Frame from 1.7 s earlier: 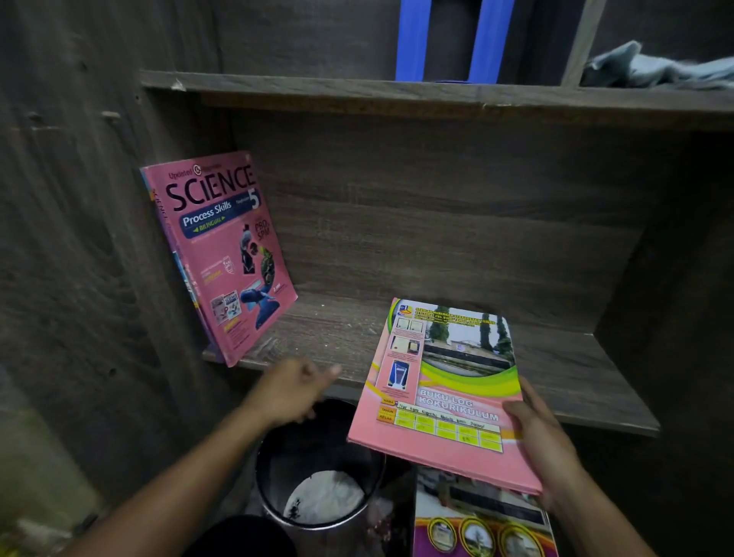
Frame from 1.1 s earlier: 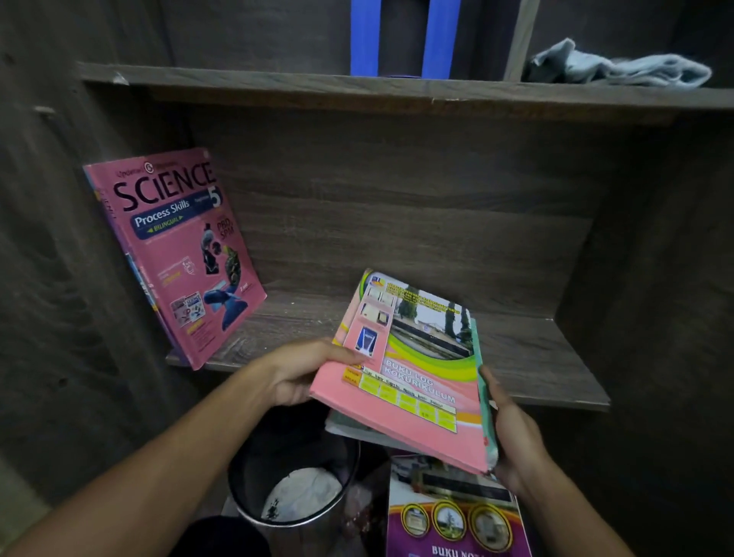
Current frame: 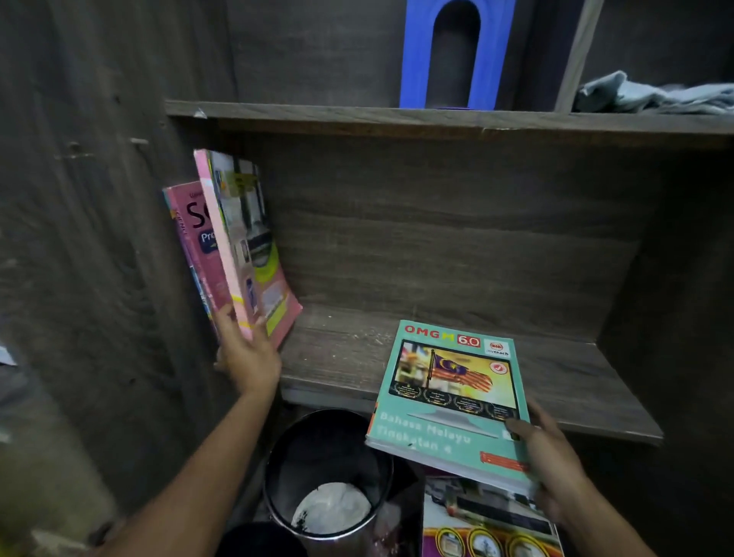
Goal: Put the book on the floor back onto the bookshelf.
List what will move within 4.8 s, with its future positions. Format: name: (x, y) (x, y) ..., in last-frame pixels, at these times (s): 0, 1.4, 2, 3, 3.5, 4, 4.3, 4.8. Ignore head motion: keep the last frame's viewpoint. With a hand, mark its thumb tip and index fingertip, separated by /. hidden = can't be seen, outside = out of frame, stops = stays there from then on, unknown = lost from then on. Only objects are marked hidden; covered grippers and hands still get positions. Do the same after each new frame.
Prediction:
pink school record book: (248, 255) (243, 270) (242, 282) (255, 283) (232, 280) (236, 247) (214, 237) (177, 221)
pink Science book: (197, 247) (183, 237) (188, 236) (203, 273) (76, 291) (97, 312) (184, 272) (228, 258)
purple Buku Nota notebook: (189, 266) hidden (137, 212) hidden hidden hidden hidden hidden
teal OMG 6.0 workbook: (453, 396) (419, 355) stops
left hand: (261, 318)/(238, 302) (224, 276)/(203, 268) (216, 283)/(203, 264) (189, 267)/(196, 272) (54, 275)/(60, 279) (64, 268)/(68, 272) (163, 255)/(174, 243) (218, 252)/(215, 234)
right hand: (504, 428)/(519, 398) (312, 302)/(318, 273) (167, 198)/(186, 160) (223, 198)/(218, 178) (182, 212)/(194, 168) (240, 265)/(225, 233) (196, 371)/(223, 304) (215, 361)/(240, 291)

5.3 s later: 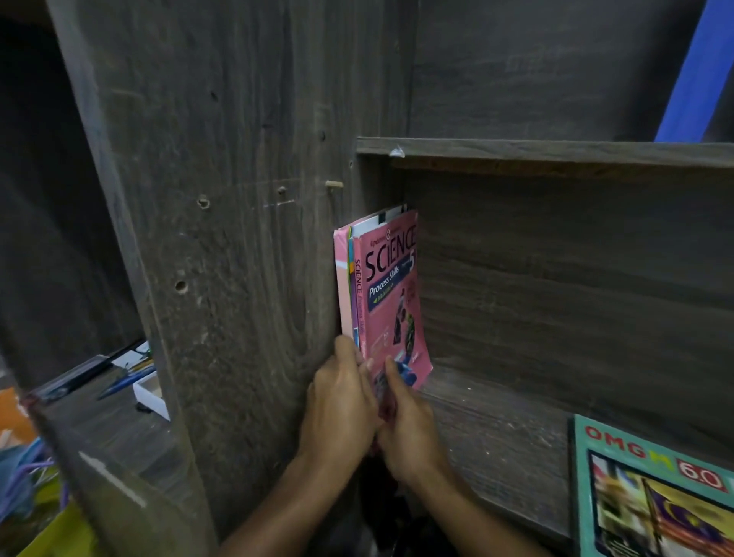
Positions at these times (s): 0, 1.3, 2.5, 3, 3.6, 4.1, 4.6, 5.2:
pink school record book: (345, 299) (345, 308) (381, 254) (381, 254) (381, 254) (381, 254) (346, 267) (345, 283)
pink Science book: (390, 310) (386, 344) (436, 339) (415, 362) (426, 262) (426, 262) (357, 271) (356, 284)
purple Buku Nota notebook: (353, 304) (355, 316) (402, 304) (334, 414) (387, 345) (397, 317) (395, 311) (395, 318)
left hand: (367, 359)/(360, 364) (358, 395)/(364, 345) (408, 299)/(386, 290) (314, 393)/(280, 432) (365, 334)/(340, 377) (396, 307)/(378, 314) (382, 313)/(357, 301) (379, 339)/(364, 319)
right hand: (375, 418)/(390, 357) (349, 274)/(371, 206) (450, 284)/(454, 231) (391, 283)/(387, 257) (433, 420)/(416, 372) (363, 432)/(389, 370) (373, 431)/(394, 358) (373, 431)/(379, 373)

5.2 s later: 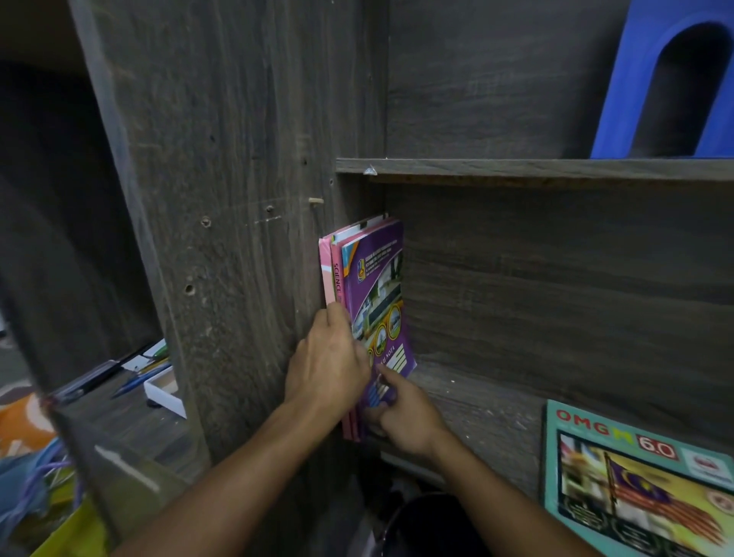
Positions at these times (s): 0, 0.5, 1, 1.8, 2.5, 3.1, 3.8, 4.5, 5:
pink school record book: (328, 285) (329, 309) stops
pink Science book: (338, 285) (340, 309) stops
purple Buku Nota notebook: (377, 316) (366, 247) stops
teal OMG 6.0 workbook: (642, 494) (642, 494) (642, 494) (648, 537) (636, 530) (634, 514) (457, 317) (363, 324) (358, 326)
green OMG 7.0 workbook: hidden hidden hidden hidden hidden outside outside stops
left hand: (361, 333)/(348, 317) (388, 409)/(381, 344) (539, 478)/(535, 391) (615, 551)/(585, 508) (603, 555)/(576, 526) (618, 503)/(620, 507) (488, 372)/(498, 347) (384, 376)/(362, 355) (378, 371)/(349, 400)
right hand: (360, 417)/(366, 367) (412, 438)/(416, 355) (585, 519)/(587, 409) outside outside outside outside outside outside

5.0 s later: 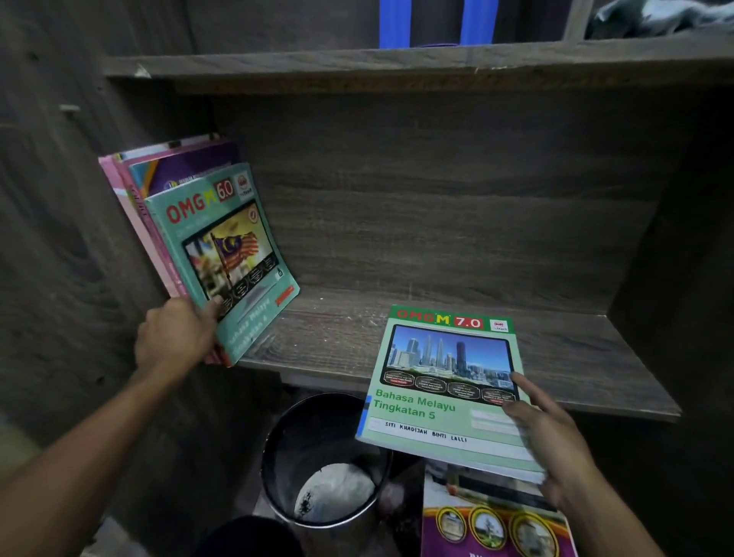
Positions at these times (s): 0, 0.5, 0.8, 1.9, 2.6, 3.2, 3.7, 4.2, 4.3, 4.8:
teal OMG 6.0 workbook: (226, 262) (213, 255) stops
green OMG 7.0 workbook: (450, 388) (448, 387) (448, 385) (369, 257) (261, 260) (256, 258) (256, 256) (253, 259) (253, 260) (247, 278)
left hand: (221, 295)/(198, 327) (273, 354)/(274, 371) (381, 389)/(381, 400) (343, 263)/(348, 246) (202, 280)/(201, 262) (192, 276)/(180, 287) (197, 278)/(189, 283) (202, 298)/(196, 286) (204, 308)/(202, 282) (289, 365)/(290, 317)
right hand: (506, 403)/(505, 365) (503, 405)/(503, 367) (504, 405)/(503, 366) (308, 380)/(354, 289) (215, 332)/(214, 314) (214, 346)/(234, 286) (219, 337)/(234, 288) (220, 342)/(224, 297) (229, 343)/(236, 293) (329, 391)/(328, 311)

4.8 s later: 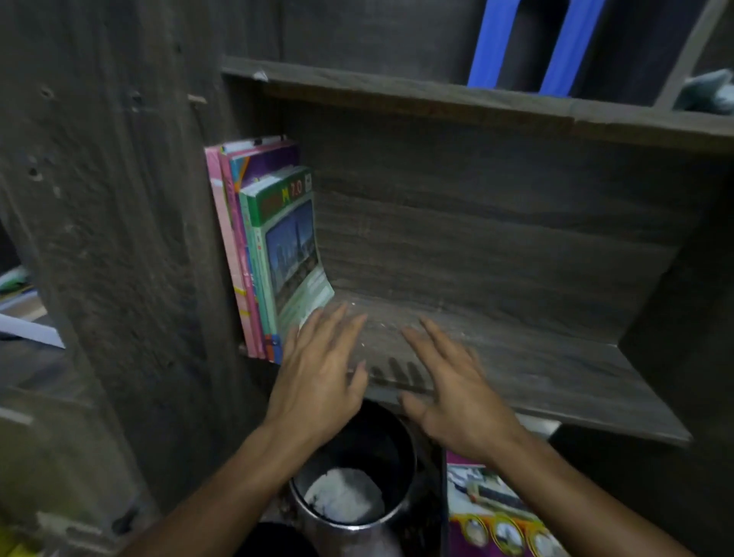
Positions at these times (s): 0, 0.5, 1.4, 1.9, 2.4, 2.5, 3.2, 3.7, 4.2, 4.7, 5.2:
purple Buku Nota notebook: (499, 523) (499, 523) (505, 538) (509, 541) (514, 536) (515, 530) (503, 526) (501, 527) (504, 536) (496, 524) (498, 520)
left hand: (363, 364)/(358, 318) (505, 452)/(504, 395) (487, 535)/(462, 501) (468, 510)/(469, 487) (468, 499)/(472, 502) (470, 494)/(475, 506) (466, 493)/(465, 509) (467, 502)/(468, 514) (490, 537)/(478, 519) (484, 531)/(475, 526) (468, 512)/(464, 485)
right hand: (396, 392)/(398, 316) (543, 486)/(553, 409) (530, 555)/(557, 508) outside/(549, 533) (558, 543)/(558, 518) (558, 541)/(553, 514) (558, 547)/(558, 529) (553, 544)/(543, 537) outside/(545, 549) outside/(547, 543) (557, 545)/(562, 511)

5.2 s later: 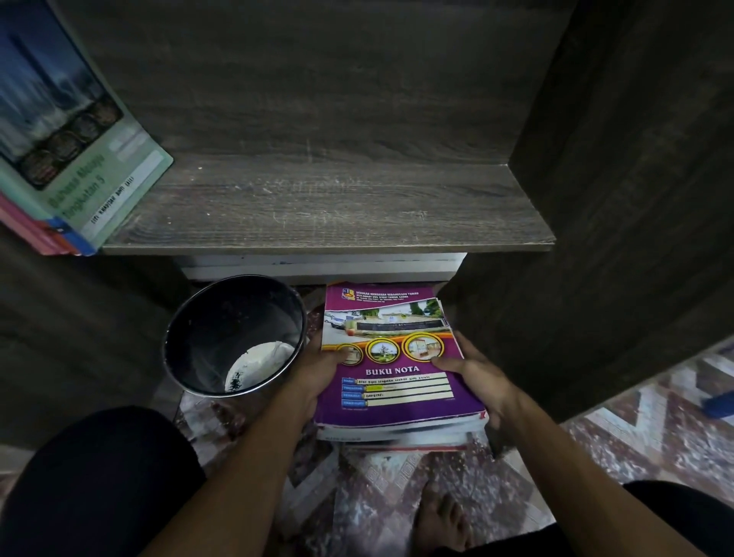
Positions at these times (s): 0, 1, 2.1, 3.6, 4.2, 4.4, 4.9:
purple Buku Nota notebook: (388, 354) (408, 403) (354, 228) (192, 150) outside (16, 86) (33, 90)
orange Matematik workbook: (401, 432) (419, 524) (363, 316) (369, 253) stops
left hand: (353, 354)/(352, 332) (358, 394)/(350, 345) (312, 226)/(300, 179) (150, 167)/(157, 108) (21, 125)/outside (41, 148)/(27, 143) (53, 179)/(42, 214)
right hand: (429, 362)/(436, 333) (474, 413)/(475, 361) (404, 237)/(422, 193) (412, 238)/(414, 212) (418, 236)/(420, 209) stops

